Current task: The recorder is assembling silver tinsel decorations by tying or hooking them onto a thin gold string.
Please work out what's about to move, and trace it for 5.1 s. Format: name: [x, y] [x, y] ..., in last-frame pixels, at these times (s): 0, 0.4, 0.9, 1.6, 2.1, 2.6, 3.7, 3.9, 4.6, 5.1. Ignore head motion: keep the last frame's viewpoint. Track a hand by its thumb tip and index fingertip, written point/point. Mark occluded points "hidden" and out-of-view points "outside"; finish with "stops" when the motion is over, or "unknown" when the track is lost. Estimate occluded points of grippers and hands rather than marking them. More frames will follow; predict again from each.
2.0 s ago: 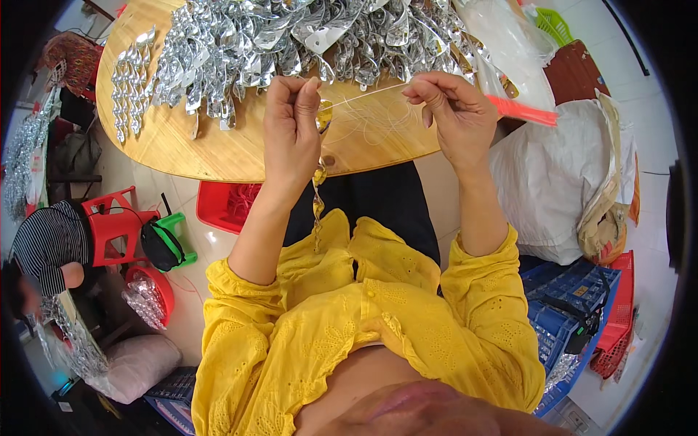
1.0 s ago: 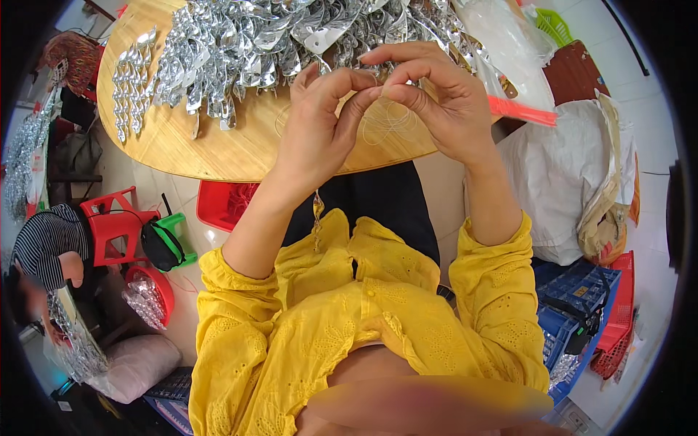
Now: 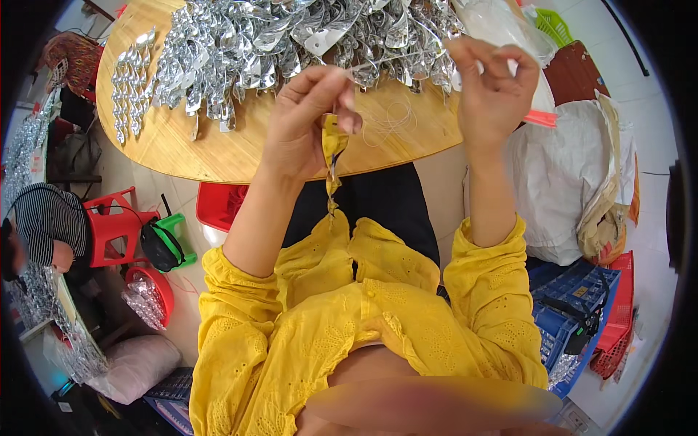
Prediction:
silver spiral ornament: [333, 174] [332, 186] [330, 200] [330, 185] [320, 189] [271, 222] [80, 137] [99, 86] [116, 80] [119, 98]
thin gold string: [397, 58] [401, 97] [387, 106] [389, 128] [385, 106] [368, 136] hidden hidden hidden hidden
left hand: [338, 86]/[355, 75] [393, 127]/[399, 100] [385, 120]/[394, 114] [384, 128]/[375, 149] [311, 111]/[328, 124] [233, 133]/[240, 128] [70, 113]/[69, 105] [103, 94]/[101, 91] [127, 59]/[103, 53] [278, 151]/[272, 131]
right hand: [457, 56]/[495, 52] [415, 136]/[464, 126] [418, 128]/[391, 111] [398, 138]/[397, 129] [481, 116]/[474, 107] [499, 130]/[503, 122] [432, 142]/[427, 131] [438, 151]/[433, 142] [430, 157]/[424, 148] [403, 114]/[409, 109]

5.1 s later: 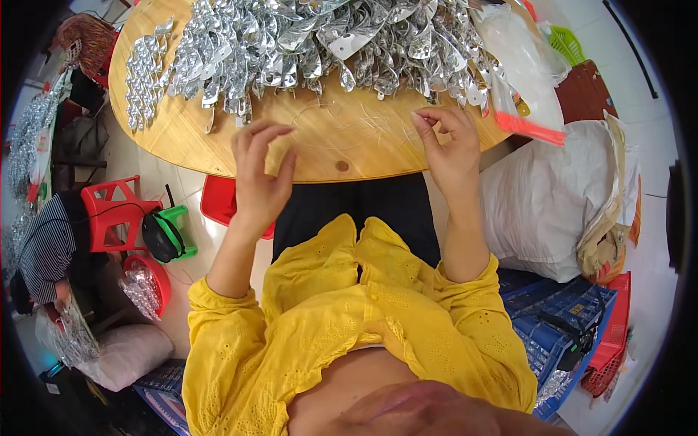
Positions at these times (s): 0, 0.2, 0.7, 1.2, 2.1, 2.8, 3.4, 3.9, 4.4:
thin gold string: hidden hidden hidden [424, 101] [413, 178] [430, 172] [444, 175] [466, 173] [448, 172]
left hand: [292, 150]/[289, 129] [306, 162]/[304, 144] [308, 165]/[305, 151] [319, 162]/[315, 146] [387, 190]/[384, 186] [357, 43]/[360, 19] outside unknown
right hand: [419, 123]/[425, 118] [424, 117]/[430, 112] [387, 144]/[398, 140] [446, 76]/[433, 73] [448, 178]/[441, 172] [439, 179]/[437, 177] [454, 190]/[451, 188] [478, 190]/[474, 188] [470, 151]/[464, 149]

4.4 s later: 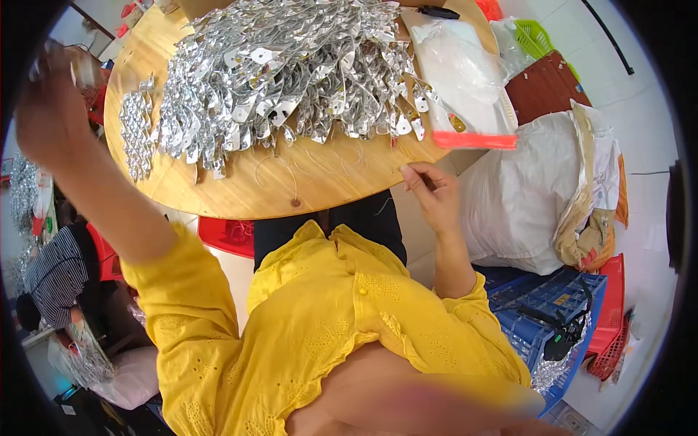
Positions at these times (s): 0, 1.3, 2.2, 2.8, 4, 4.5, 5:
silver spiral ornament: [83, 72] [286, 219] [287, 214] [296, 207] [265, 220] [281, 195] [285, 197]
thin gold string: [389, 196] [300, 176] [297, 184] [303, 140] [321, 129] [304, 114] [318, 110]
right hand: [406, 175]/[403, 174] [314, 185]/[316, 182] [308, 183]/[303, 182] [313, 144]/[314, 134] [397, 102]/[391, 98] [319, 134]/[314, 117] [324, 123]/[323, 110]

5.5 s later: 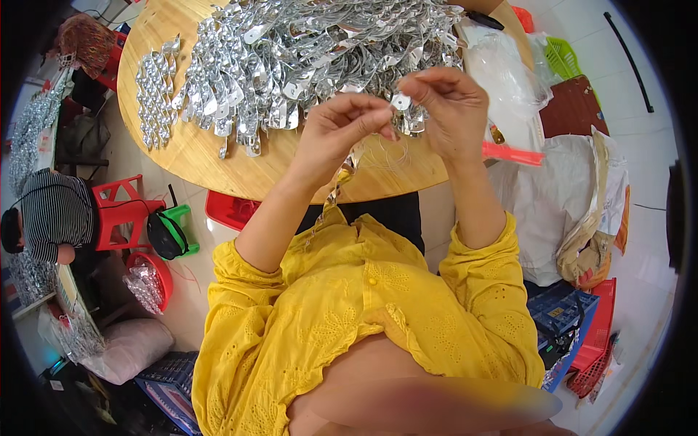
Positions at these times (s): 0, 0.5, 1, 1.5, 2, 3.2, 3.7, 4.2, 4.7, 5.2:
thin gold string: [395, 101] [382, 128] [379, 143] [362, 162] [361, 171] [370, 170] [355, 173] [361, 169] [353, 168] [362, 157]
left hand: [383, 115]/[390, 116] [368, 139]/[372, 110] [366, 156]/[374, 147] [355, 164]/[364, 168] [355, 174]/[356, 182] [350, 184]/[360, 175] [347, 177]/[356, 174] [347, 175]/[354, 174] [342, 176]/[348, 174] [333, 173]/[339, 172]
right hand: [411, 89]/[415, 76] [407, 143]/[439, 139] [423, 141]/[414, 129] [381, 179]/[364, 157] [371, 179]/[367, 168] [402, 136]/[392, 130] [369, 178]/[369, 169] [376, 167]/[375, 162] [431, 141]/[418, 115] [395, 148]/[395, 146]

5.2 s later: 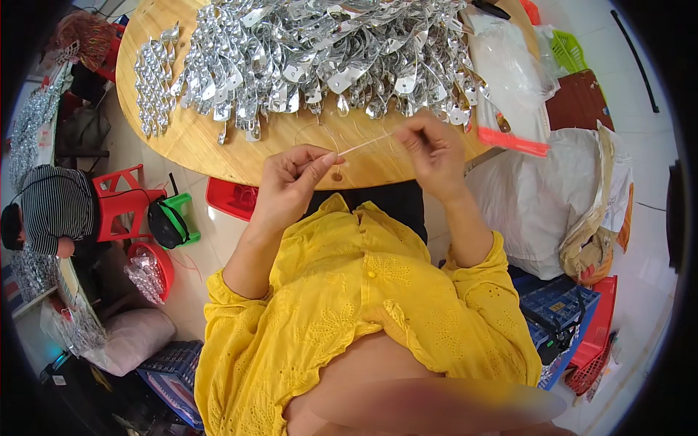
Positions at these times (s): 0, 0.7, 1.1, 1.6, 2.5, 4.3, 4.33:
silver spiral ornament: hidden [244, 194] hidden hidden hidden [162, 89] [160, 91]
thin gold string: [365, 143] [359, 142] [347, 146] [350, 165] [366, 158] hidden hidden
left hand: [336, 159]/[342, 159] [350, 163]/[359, 145] [348, 162]/[359, 155] [349, 171]/[350, 181] [269, 198]/[273, 202] [166, 78]/[155, 67] [163, 75]/[151, 66]
right hand: [400, 134]/[399, 133] [361, 170]/[362, 163] [370, 162]/[347, 158] [362, 175]/[347, 156] [507, 111]/[513, 118] [496, 388]/[500, 412] [501, 366]/[498, 381]

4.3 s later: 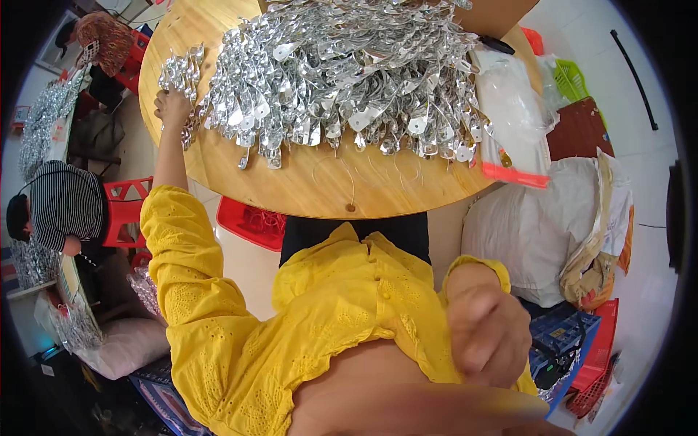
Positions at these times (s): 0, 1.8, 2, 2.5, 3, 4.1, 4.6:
silver spiral ornament: hidden [137, 160] [222, 239] [308, 228] [327, 221] [330, 214] [331, 216]
thin gold string: hidden [347, 183] [349, 181] [355, 169] [363, 207] [362, 197] [363, 200]
left hand: [183, 93]/[171, 82] [48, 98]/[74, 64] [206, 169]/[222, 164] [301, 176]/[324, 169] [329, 168]/[344, 166] [333, 171]/[346, 167] [336, 172]/[348, 173]
right hand: [497, 374]/[494, 385] [370, 190]/[367, 185] [364, 194]/[361, 188] [374, 158]/[372, 154] [369, 173]/[363, 160] [366, 175]/[368, 171] unknown

